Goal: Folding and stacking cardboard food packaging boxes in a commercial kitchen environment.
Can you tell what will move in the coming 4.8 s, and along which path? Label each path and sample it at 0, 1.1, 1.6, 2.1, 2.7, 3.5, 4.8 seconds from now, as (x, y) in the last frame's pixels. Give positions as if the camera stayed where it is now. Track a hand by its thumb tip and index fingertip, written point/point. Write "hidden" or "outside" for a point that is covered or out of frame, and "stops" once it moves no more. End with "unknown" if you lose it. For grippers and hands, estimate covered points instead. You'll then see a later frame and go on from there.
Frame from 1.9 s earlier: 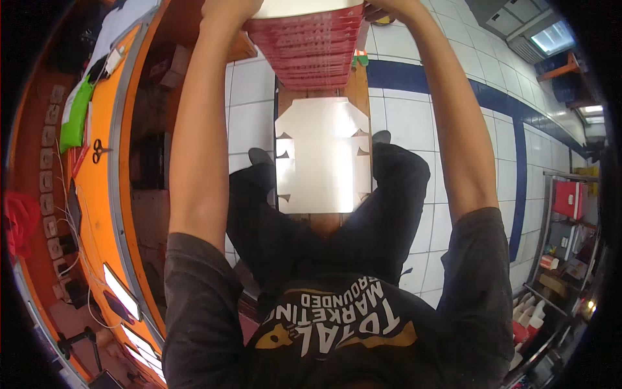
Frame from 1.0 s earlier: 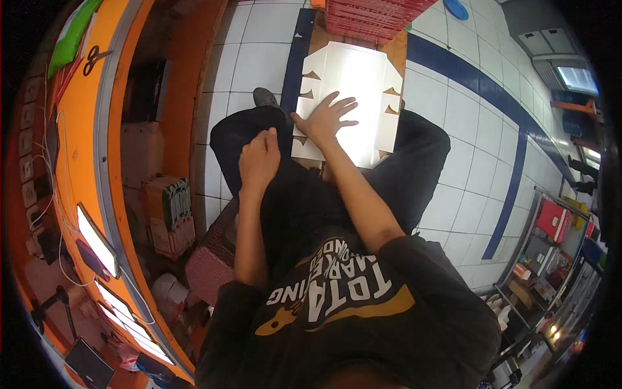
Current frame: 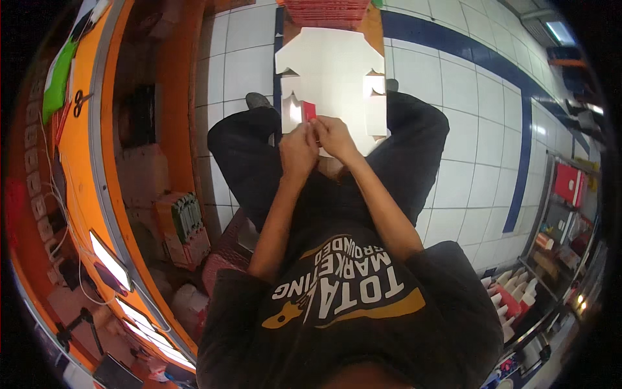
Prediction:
red and white cardboard food box: (332, 89) (330, 96) (339, 100) (351, 152) (357, 164) (358, 160) outside
left hand: (315, 132)/(311, 138) (289, 118)/(283, 122) (282, 103)/(285, 92) (310, 136)/(315, 125) (331, 191)/(330, 186) (334, 190)/(326, 192) outside
right hand: (314, 122)/(310, 129) (292, 133)/(292, 136) (292, 122)/(287, 112) (381, 197)/(380, 194) (356, 201)/(361, 203) (368, 193)/(374, 188) outside

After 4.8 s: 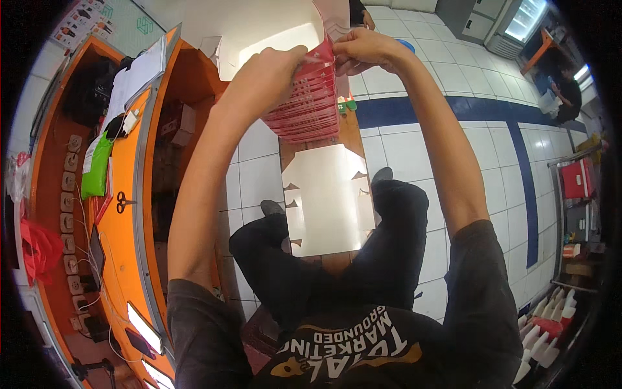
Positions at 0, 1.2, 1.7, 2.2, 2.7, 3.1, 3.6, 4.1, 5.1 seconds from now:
red and white cardboard food box: (275, 47) (294, 60) hidden hidden hidden hidden hidden hidden hidden
red and white cardboard food box: (327, 199) (327, 199) (327, 199) (330, 197) (332, 198) (327, 196) (312, 204) (333, 216) (358, 253)
left hand: (291, 68)/(298, 58) (242, 49)/(237, 55) (229, 52)/(223, 56) (285, 249)/(283, 252) (298, 256)/(290, 252) (317, 247)/(315, 247) (268, 206)/(274, 215) (289, 225)/(287, 218) (328, 271)/(324, 267)
right hand: (331, 50)/(333, 61) (326, 19)/(333, 44) (309, 164)/(334, 137) (294, 224)/(319, 199) (322, 209)/(318, 214) (313, 224)/(312, 225) (297, 247)/(298, 245) (292, 235)/(291, 231) (359, 278)/(361, 277)

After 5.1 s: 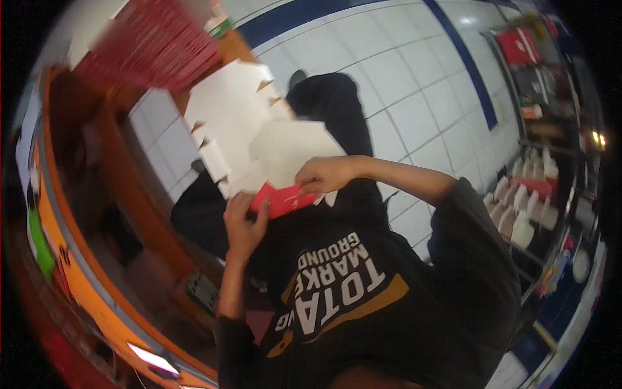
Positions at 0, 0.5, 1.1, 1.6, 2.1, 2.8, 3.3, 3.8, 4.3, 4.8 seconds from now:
red and white cardboard food box: (289, 167) (284, 176) (228, 161) hidden (103, 15) (126, 4) hidden hidden hidden hidden
red and white cardboard food box: (231, 109) (231, 109) (231, 109) (231, 109) (231, 109) (231, 109) (231, 109) (238, 126) (244, 121) (218, 138)
left hand: (265, 202)/(260, 200) (269, 211)/(265, 218) (243, 198)/(239, 205) (67, 76)/(67, 52) outside outside (105, 39)/(89, 45) (218, 177)/(211, 175) (215, 194)/(209, 192) (228, 180)/(229, 181)
right hand: (303, 194)/(306, 192) (311, 198)/(306, 190) (266, 195)/(258, 186) outside outside outside outside (222, 171)/(225, 152) (230, 141)/(233, 147) (227, 173)/(229, 173)

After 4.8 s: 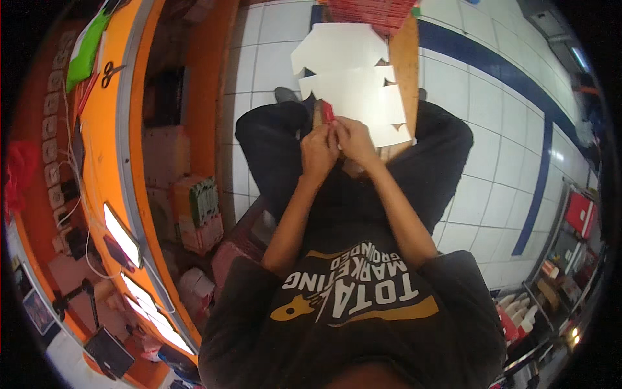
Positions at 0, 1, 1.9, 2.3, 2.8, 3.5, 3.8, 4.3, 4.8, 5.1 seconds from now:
red and white cardboard food box: (350, 89) (363, 116) (391, 165) (391, 164) (387, 165) (398, 167) (398, 164) (385, 111) hidden hidden
left hand: (331, 128)/(330, 130) (332, 113)/(316, 98) (370, 197)/(367, 188) (368, 191)/(366, 187) (364, 189)/(361, 186) (362, 188)/(356, 185) (373, 192)/(364, 191) (362, 172)/(351, 148) unknown
right hand: (333, 122)/(332, 122) (334, 137)/(327, 123) (400, 200)/(404, 203) (390, 198)/(394, 200) (387, 200)/(392, 202) (398, 209)/(401, 198) (401, 193)/(407, 189) (403, 174)/(399, 139) unknown

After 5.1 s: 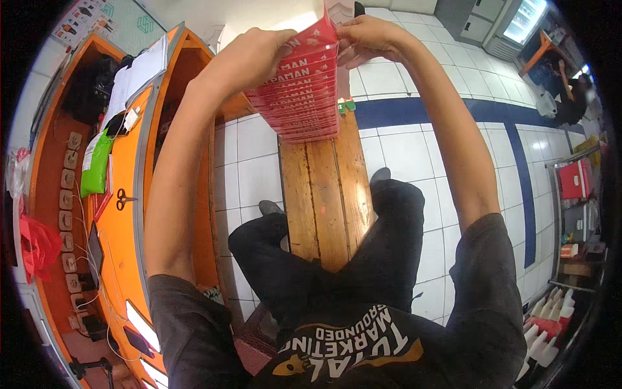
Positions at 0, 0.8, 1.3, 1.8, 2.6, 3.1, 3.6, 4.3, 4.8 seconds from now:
red and white cardboard food box: (282, 31) (288, 33) (279, 46) hidden hidden hidden hidden hidden hidden
tall stack of red food boxes: (301, 95) (301, 95) (301, 95) (276, 126) (514, 127) (578, 217) hidden hidden hidden
left hand: (280, 50)/(293, 38) (245, 23)/(234, 32) (213, 42)/(225, 60) (245, 152)/(247, 158) (495, 115)/(481, 126) (575, 162)/(567, 169) unknown
right hand: (327, 35)/(334, 46) (327, 6)/(336, 32) (345, 23)/(339, 44) (332, 116)/(328, 116) (540, 178)/(529, 171) unknown

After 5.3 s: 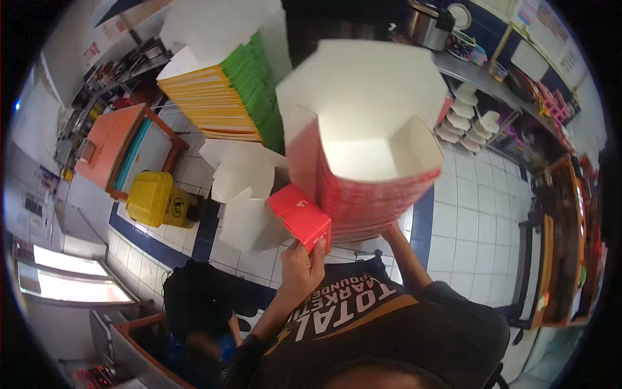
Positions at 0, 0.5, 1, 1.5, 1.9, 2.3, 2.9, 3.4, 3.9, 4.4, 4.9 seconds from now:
tall stack of red food boxes: hidden (348, 198) (348, 198) (348, 198) (348, 198) (348, 198) (336, 209) (335, 210) (333, 183) (354, 175) (363, 169)
single red food box with open lid: (287, 216) (193, 175) (462, 149) (418, 127) (396, 119) (394, 137) (347, 167) (339, 164) (387, 148) (359, 153) (361, 141)
stack of dark blue food boxes: (351, 148) (351, 148) (351, 148) (351, 148) (351, 148) (351, 148) (351, 148) (390, 151) (467, 173) (497, 208) (508, 210)
left hand: (320, 241)/(320, 239) (226, 223)/(171, 204) (416, 201)/(435, 188) (407, 203)/(419, 188) (375, 182)/(380, 168) (379, 183)/(377, 176) (303, 237)/(309, 219) (296, 232)/(310, 201) (335, 230)/(330, 193) (293, 99)/(281, 74) (286, 99)/(284, 83)

